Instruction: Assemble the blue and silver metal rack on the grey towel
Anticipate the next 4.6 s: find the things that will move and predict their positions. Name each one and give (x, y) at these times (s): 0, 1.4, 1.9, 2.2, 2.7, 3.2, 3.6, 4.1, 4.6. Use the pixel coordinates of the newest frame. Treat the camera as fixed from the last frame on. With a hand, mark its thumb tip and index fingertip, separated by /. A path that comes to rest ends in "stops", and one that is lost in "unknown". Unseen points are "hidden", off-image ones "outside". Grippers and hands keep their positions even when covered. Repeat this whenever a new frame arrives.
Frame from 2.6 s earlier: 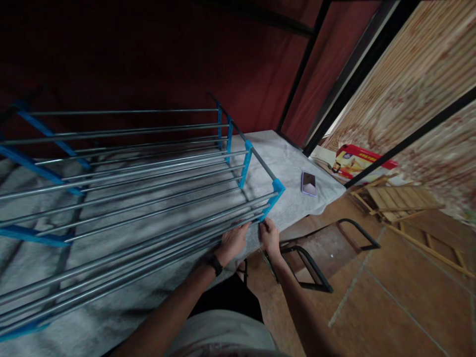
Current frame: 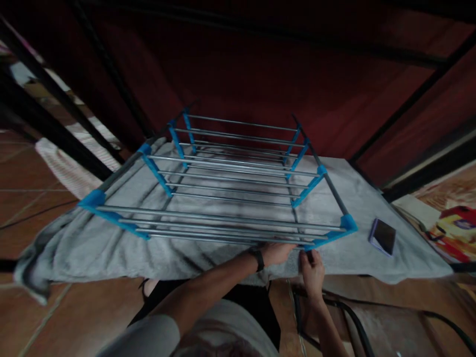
blue and silver metal rack: (231, 185) (237, 192) (239, 195) (238, 195) (233, 194) (234, 195) (236, 194) (239, 196) (238, 198)

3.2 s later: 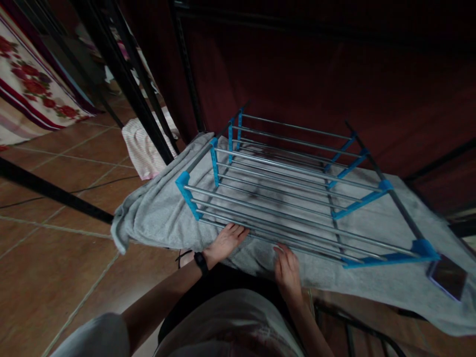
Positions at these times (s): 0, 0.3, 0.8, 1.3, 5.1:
blue and silver metal rack: (281, 193) (281, 193) (282, 196) (281, 197) (272, 184)
left hand: (239, 237)/(250, 232) (238, 239)/(249, 231) (198, 223)/(196, 215) (202, 222)/(202, 216) unknown
right hand: (281, 262)/(274, 251) (260, 243)/(252, 234) (259, 240)/(254, 234) (259, 240)/(255, 237) (271, 242)/(267, 234)

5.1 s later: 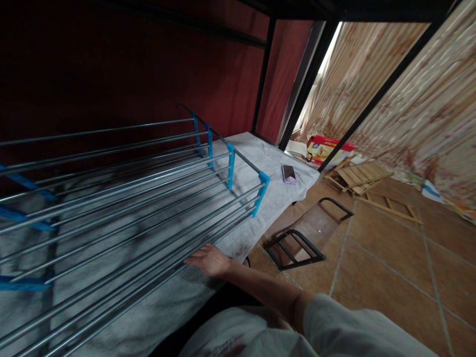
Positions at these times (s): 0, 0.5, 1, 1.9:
right hand: (193, 266)/(184, 263) (192, 267)/(183, 265) (193, 268)/(185, 264) (256, 233)/(250, 228)

